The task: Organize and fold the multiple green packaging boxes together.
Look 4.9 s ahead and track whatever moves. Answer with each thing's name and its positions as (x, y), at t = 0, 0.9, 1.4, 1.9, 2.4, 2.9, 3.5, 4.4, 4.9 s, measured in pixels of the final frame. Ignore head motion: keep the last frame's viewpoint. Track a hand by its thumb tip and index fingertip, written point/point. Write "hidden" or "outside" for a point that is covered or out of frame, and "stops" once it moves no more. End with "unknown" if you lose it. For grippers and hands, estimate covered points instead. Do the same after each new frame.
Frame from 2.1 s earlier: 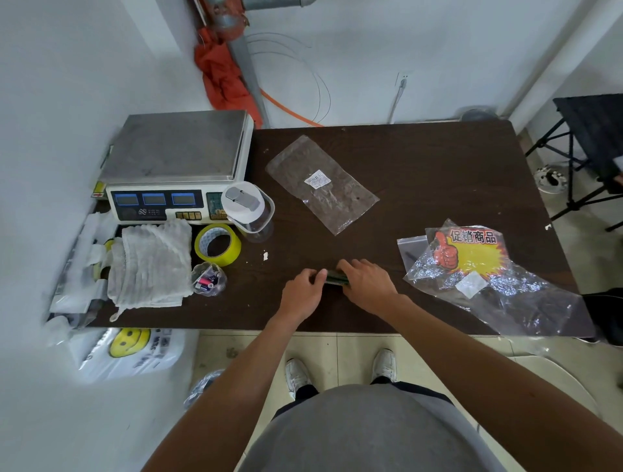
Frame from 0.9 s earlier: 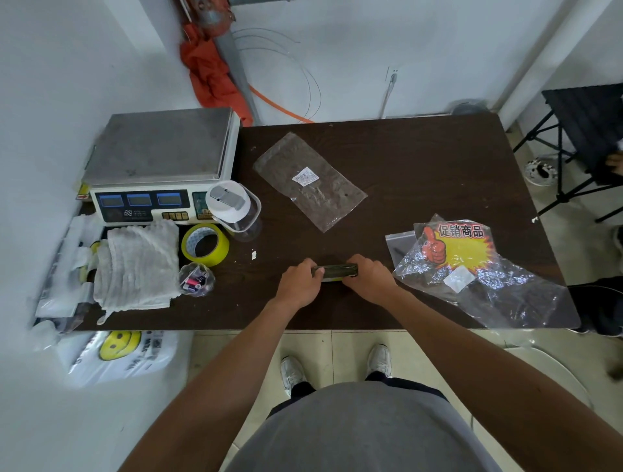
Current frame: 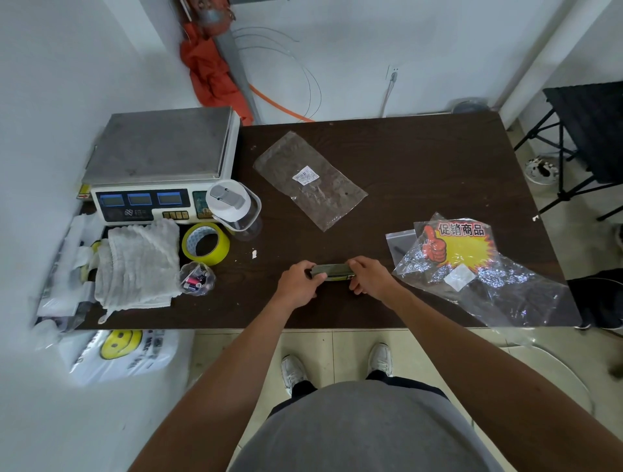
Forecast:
stack of green packaging cards: (331, 272) (332, 261) (331, 265) (329, 270) (329, 275) (331, 275) (332, 265) (328, 285) (299, 285)
left hand: (325, 274)/(319, 267) (339, 284)/(317, 250) (337, 278)/(332, 264) (346, 278)/(333, 262) (346, 279)/(336, 260) (347, 278)/(337, 262) (339, 277)/(329, 262) (315, 292)/(311, 280) (289, 287)/(281, 284)
right hand: (351, 262)/(346, 266) (330, 264)/(345, 259) (322, 268)/(339, 260) (325, 255)/(335, 265) (322, 262)/(332, 265) (323, 261)/(334, 267) (327, 269)/(333, 258) (344, 288)/(342, 276) (317, 283)/(317, 280)

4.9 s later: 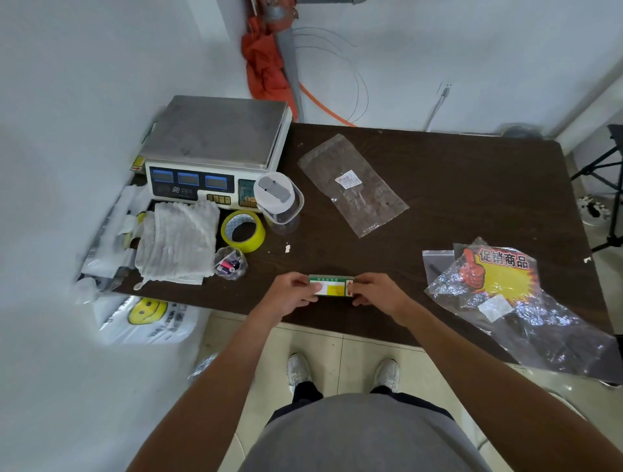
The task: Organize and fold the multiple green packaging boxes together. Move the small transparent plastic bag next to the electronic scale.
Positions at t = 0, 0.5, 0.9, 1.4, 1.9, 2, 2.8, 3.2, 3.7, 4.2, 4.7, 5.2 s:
stack of green packaging cards: (330, 286) (274, 299) (230, 295) (226, 292) stops
small transparent zip bag: (439, 266) (439, 266) (439, 266) (439, 266) (439, 266) (439, 266) (439, 266) (439, 266) (445, 260) (437, 259) (409, 253) (339, 251)
left hand: (321, 286)/(312, 282) (251, 303)/(254, 301) (211, 297)/(216, 298) (212, 288)/(203, 291) (215, 277)/(205, 282) (229, 269)/(223, 277) (361, 252)/(362, 255) (427, 276)/(425, 273) (440, 269)/(436, 247) (433, 265)/(433, 252) (404, 240)/(406, 243) (325, 251)/(325, 249)
right hand: (349, 288)/(348, 284) (289, 298)/(291, 304) (244, 291)/(247, 296) (240, 287)/(240, 296) (254, 280)/(257, 292) (263, 277)/(265, 287) (403, 263)/(403, 266) (453, 267)/(452, 267) (451, 274)/(449, 280) (447, 264)/(451, 266) (421, 256)/(429, 250) (357, 259)/(356, 262)

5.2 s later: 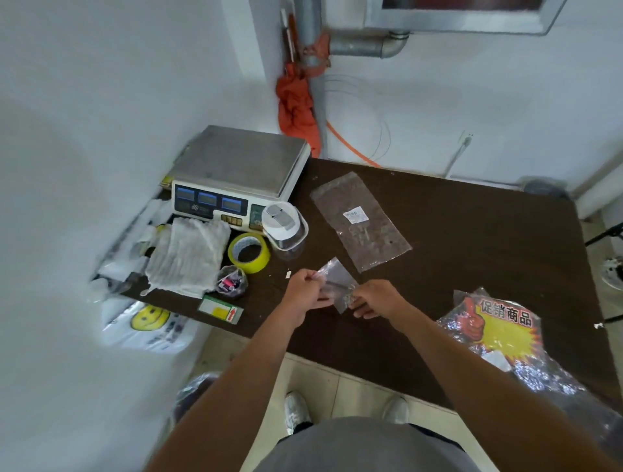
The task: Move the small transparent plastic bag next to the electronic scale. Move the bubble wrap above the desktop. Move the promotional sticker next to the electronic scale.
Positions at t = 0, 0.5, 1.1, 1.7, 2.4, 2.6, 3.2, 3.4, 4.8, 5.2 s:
small transparent zip bag: (337, 283) (294, 285) (285, 277) stops
large crinkled clear plastic wrap: (526, 371) (526, 371) (526, 371) (526, 371) (526, 371) (526, 371) (502, 367) (466, 313) (385, 232) (385, 232)
left hand: (322, 281)/(322, 280) (274, 291)/(278, 288) (269, 281)/(269, 277) (288, 286)/(292, 291) (394, 298)/(396, 303) (425, 322)/(422, 317) (423, 326)/(421, 326) (398, 297)/(399, 302) (404, 272)/(400, 270) (440, 308)/(437, 308)
right hand: (352, 293)/(351, 296) (312, 286)/(308, 287) (293, 275)/(302, 272) (313, 270)/(317, 269) (409, 285)/(410, 286) (435, 295)/(431, 299) (445, 303)/(438, 310) (430, 286)/(424, 292) (441, 303)/(437, 309) (485, 303)/(500, 311)

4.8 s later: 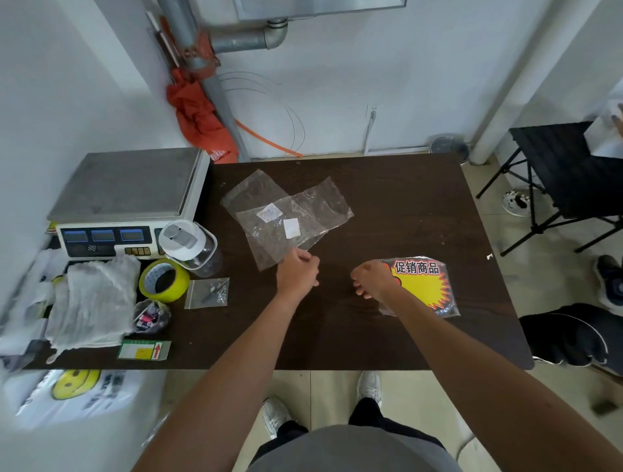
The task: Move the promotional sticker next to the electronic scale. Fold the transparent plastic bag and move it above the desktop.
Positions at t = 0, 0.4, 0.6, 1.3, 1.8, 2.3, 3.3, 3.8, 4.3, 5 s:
red and yellow promotional sticker pack: (420, 286) (420, 286) (411, 288) (369, 281) (298, 291) (222, 324) (212, 337) stops
left hand: (315, 258)/(311, 258) (355, 282)/(354, 282) (370, 282)/(366, 283) (325, 277)/(328, 278) (267, 299)/(266, 305) (185, 333)/(181, 336) (223, 360)/(214, 331) (230, 331)/(218, 322) (292, 286)/(280, 250) (305, 277)/(300, 256)
right hand: (356, 277)/(352, 284) (393, 266)/(409, 268) (427, 273)/(444, 259) (392, 265)/(396, 271) (316, 263)/(313, 270) (245, 301)/(243, 311) (236, 328)/(247, 318) (272, 316)/(277, 322) (313, 281)/(316, 284) (326, 283)/(324, 273)

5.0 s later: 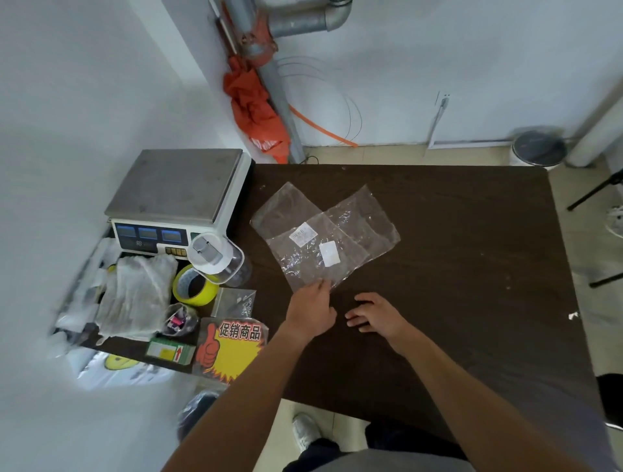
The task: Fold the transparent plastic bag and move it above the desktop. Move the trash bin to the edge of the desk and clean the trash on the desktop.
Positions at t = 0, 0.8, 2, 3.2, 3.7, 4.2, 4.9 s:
large crinkled clear plastic wrap: (333, 245) (348, 288) (308, 297) (369, 340) stops
flat transparent bag with QR label: (306, 236) (313, 260) (286, 268) (362, 328) (363, 323) stops
left hand: (332, 306)/(330, 280) (324, 331)/(328, 332) (294, 364)/(295, 367) (337, 391)/(339, 369) (304, 385)/(295, 362) outside outside
right hand: (355, 314)/(354, 301) (346, 328)/(345, 322) (321, 324)/(315, 320) (458, 375)/(468, 360) (381, 357)/(374, 343) (213, 405)/(211, 392) (155, 456)/(161, 466)

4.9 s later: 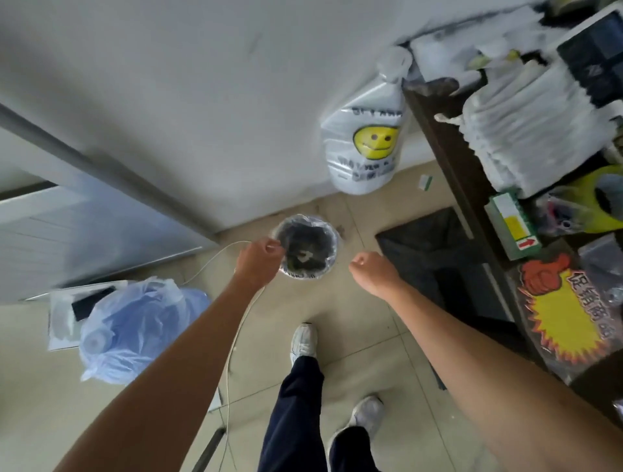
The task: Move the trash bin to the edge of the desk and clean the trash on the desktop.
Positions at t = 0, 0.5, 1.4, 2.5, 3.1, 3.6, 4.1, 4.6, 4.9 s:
trash bin with plastic liner: (305, 247) (304, 247) (318, 251) (400, 340) (450, 392) (477, 390) (481, 387) (493, 399) (496, 406)
left hand: (278, 251)/(283, 250) (279, 265)/(275, 262) (295, 267)/(292, 268) (379, 429)/(369, 404) (448, 461)/(439, 439) (477, 424)/(487, 412) (496, 427)/(487, 408) (521, 435)/(510, 424) (530, 442)/(504, 411)
right hand: (356, 264)/(356, 279) (322, 269)/(325, 274) (338, 268)/(340, 269) (513, 431)/(526, 451) outside outside outside outside outside

